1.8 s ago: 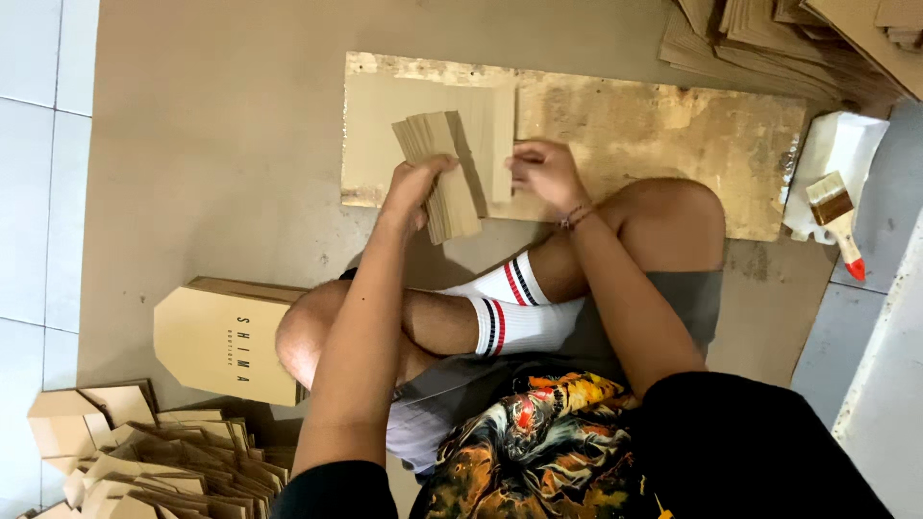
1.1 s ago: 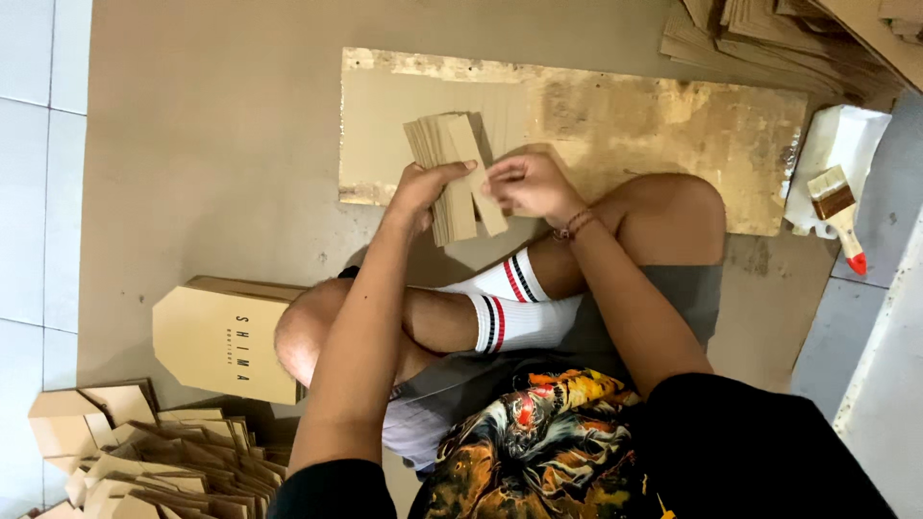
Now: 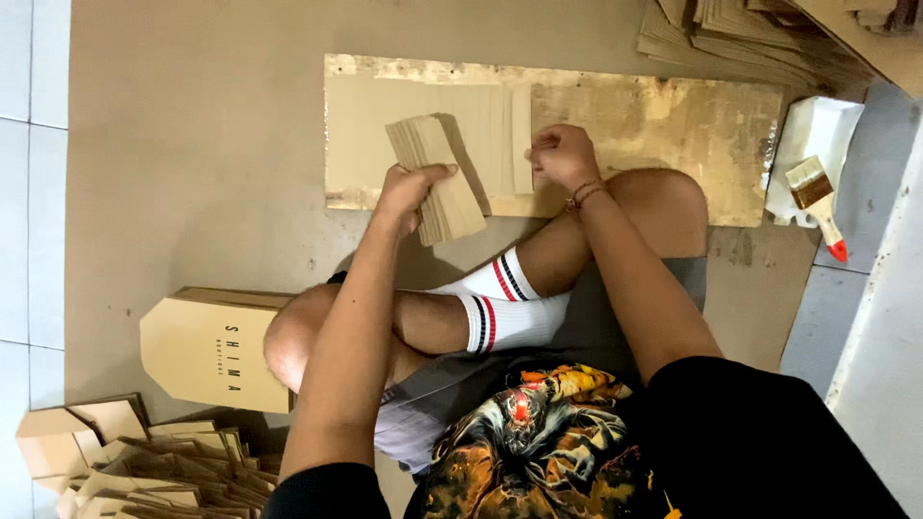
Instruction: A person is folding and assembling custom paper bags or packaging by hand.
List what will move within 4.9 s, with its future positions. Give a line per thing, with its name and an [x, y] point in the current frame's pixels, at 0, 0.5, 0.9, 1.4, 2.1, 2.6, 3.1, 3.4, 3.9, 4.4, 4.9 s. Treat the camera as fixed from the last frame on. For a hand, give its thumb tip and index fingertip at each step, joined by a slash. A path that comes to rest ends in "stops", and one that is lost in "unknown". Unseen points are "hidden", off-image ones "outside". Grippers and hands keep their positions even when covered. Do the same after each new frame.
brown cardboard strip: hidden [471, 180] [540, 140] [561, 123] hidden hidden hidden hidden hidden hidden hidden
brown cardboard strip: hidden hidden hidden hidden hidden hidden hidden [470, 178] [514, 146] [572, 140] [566, 138]
left hand: [461, 169]/[436, 164] [479, 170]/[451, 165] [471, 170]/[444, 165] [486, 172]/[451, 167] [481, 172]/[448, 165] [477, 171]/[455, 163] [476, 175]/[453, 163] [477, 166]/[449, 157] [481, 170]/[456, 162] [476, 174]/[450, 162] [474, 170]/[442, 159]
right hand: [532, 155]/[533, 141] [480, 180]/[482, 168] [551, 157]/[549, 148] [515, 157]/[517, 149] [560, 153]/[559, 148] [567, 145]/[564, 137] [579, 143]/[574, 146] [473, 186]/[481, 164] [515, 163]/[517, 150] [583, 148]/[584, 137] [742, 233]/[727, 250]

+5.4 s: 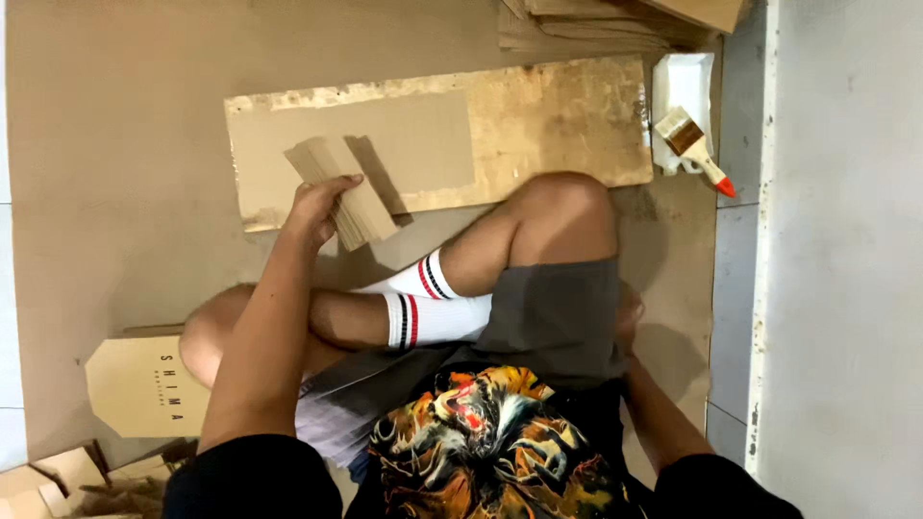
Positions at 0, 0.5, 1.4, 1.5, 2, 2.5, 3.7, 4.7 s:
stack of brown cardboard strips: [340, 192] [409, 178] [408, 172] [415, 172] [417, 174] [416, 171] [427, 177] [428, 178]
brown cardboard strip: hidden hidden [443, 165] [454, 145] [471, 128] hidden hidden hidden
brown cardboard strip: hidden hidden hidden hidden hidden [463, 128] [494, 128] hidden
left hand: [363, 175]/[340, 176] [431, 160]/[413, 160] [442, 157]/[428, 160] [435, 153]/[424, 159] [438, 159]/[419, 164] [442, 152]/[420, 156] [449, 153]/[424, 163] [446, 157]/[424, 164]
right hand: [622, 293]/[618, 291] [675, 203]/[661, 208] [456, 164]/[453, 158] [468, 157]/[464, 145] [474, 135]/[482, 130] [471, 144]/[473, 134] [498, 144]/[504, 138] [513, 141]/[515, 133]

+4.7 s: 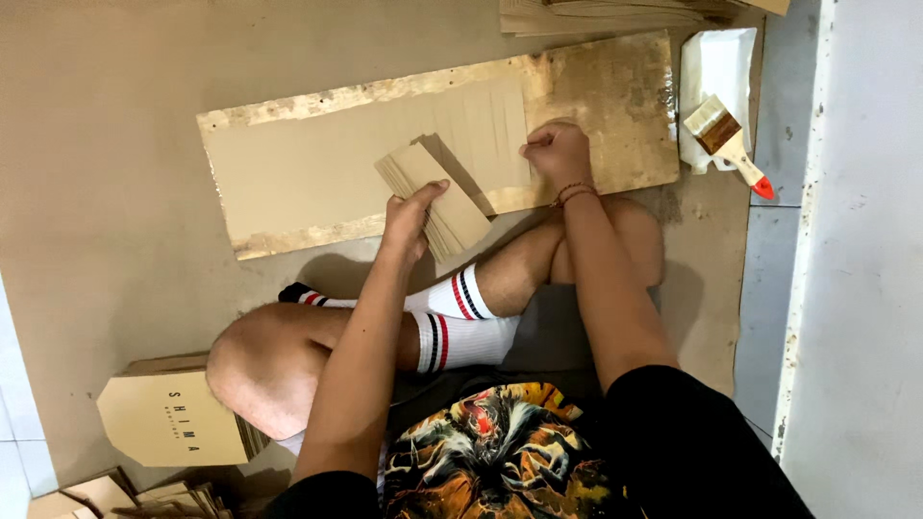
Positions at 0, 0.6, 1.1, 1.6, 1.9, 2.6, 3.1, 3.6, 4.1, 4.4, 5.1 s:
stack of brown cardboard strips: [433, 199] [444, 205] [443, 205] [443, 208] [446, 210] [451, 209] [445, 207] stops
brown cardboard strip: hidden hidden [470, 194] [545, 131] [544, 115] hidden hidden hidden hidden hidden hidden
brown cardboard strip: hidden hidden hidden hidden [474, 194] [562, 129] [561, 117] hidden hidden hidden hidden
brown cardboard strip: hidden hidden hidden hidden hidden hidden [498, 148] [574, 126] [575, 118] hidden hidden
brown cardboard strip: hidden hidden hidden hidden hidden hidden hidden [467, 198] [496, 144] [588, 124] hidden
brown cardboard strip: hidden hidden hidden hidden hidden hidden hidden hidden hidden [469, 199] [472, 179]
left hand: [451, 179]/[427, 179] [457, 183]/[438, 181] [470, 183]/[450, 178] [459, 190]/[439, 184] [475, 189]/[452, 185] [468, 188]/[452, 186] [457, 183]/[454, 177] [464, 183]/[445, 174] [449, 177]/[437, 176] [463, 180]/[449, 177] [452, 173]/[454, 174]
right hand: [526, 148]/[528, 137] [534, 145]/[538, 133] [478, 214]/[483, 195] [552, 146]/[554, 134] [524, 163]/[522, 151] [566, 145]/[570, 136] [518, 179]/[514, 164] [582, 146]/[584, 135] [521, 174]/[516, 157] [602, 145]/[600, 131] [486, 200]/[479, 190]

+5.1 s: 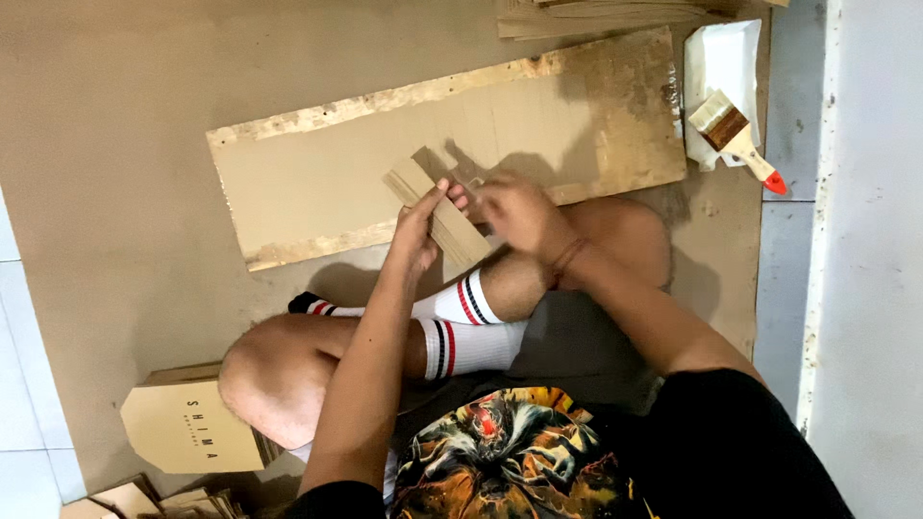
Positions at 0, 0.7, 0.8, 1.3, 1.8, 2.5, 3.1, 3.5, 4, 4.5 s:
stack of brown cardboard strips: [438, 213] [445, 214] [446, 214] [441, 215] [454, 215] [443, 215] [449, 218] [464, 223] [484, 337] [419, 230]
brown cardboard strip: [469, 187] [599, 126] [599, 126] hidden hidden hidden hidden hidden hidden hidden
brown cardboard strip: hidden hidden hidden [490, 160] [616, 121] [625, 118] hidden hidden hidden hidden
brown cardboard strip: hidden hidden hidden hidden hidden [502, 163] [626, 119] stops
left hand: [448, 182]/[451, 182] [454, 192]/[444, 189] [456, 192]/[446, 190] [454, 186]/[454, 186] [466, 189]/[452, 184] [453, 182]/[450, 191] [454, 194]/[459, 187] [489, 193]/[488, 194] [511, 326]/[507, 304] [437, 216]/[425, 205]
right hand: [484, 207]/[476, 198] [603, 142]/[604, 133] [603, 133]/[611, 125] [515, 184]/[511, 170] [620, 146]/[621, 134] [525, 194]/[519, 183] [639, 135]/[638, 127] [499, 204]/[507, 134] [467, 302]/[453, 277] [450, 287]/[463, 260]

